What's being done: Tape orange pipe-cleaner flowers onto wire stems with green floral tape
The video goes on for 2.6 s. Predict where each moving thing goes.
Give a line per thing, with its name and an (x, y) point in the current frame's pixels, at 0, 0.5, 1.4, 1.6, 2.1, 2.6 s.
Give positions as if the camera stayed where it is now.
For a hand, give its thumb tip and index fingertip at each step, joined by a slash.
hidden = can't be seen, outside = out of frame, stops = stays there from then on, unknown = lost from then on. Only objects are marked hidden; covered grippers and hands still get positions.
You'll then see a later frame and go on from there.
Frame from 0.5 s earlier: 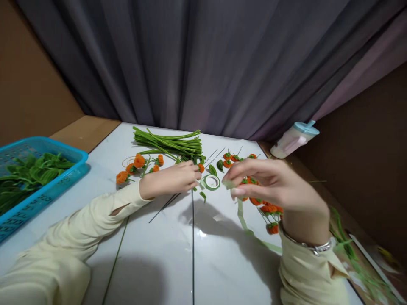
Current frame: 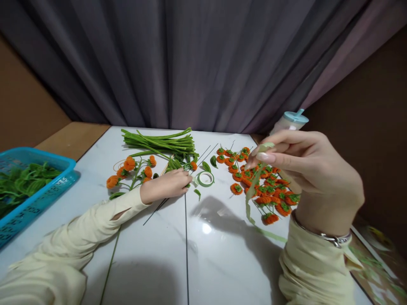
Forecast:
strip of green floral tape: (249, 216) (241, 219) (231, 217) stops
small green leaf: (193, 182) (192, 180) (189, 165) (192, 167) (197, 167) (201, 177)
left hand: (187, 187)/(186, 189) (190, 173)/(189, 176) (192, 158)/(192, 163) (198, 163)/(191, 165) (186, 173)/(193, 166) (178, 181)/(202, 178)
right hand: (262, 158)/(263, 152) (235, 164)/(236, 167) (207, 176)/(206, 179) (207, 173)/(205, 177) (206, 175)/(210, 180) (204, 176)/(207, 182)

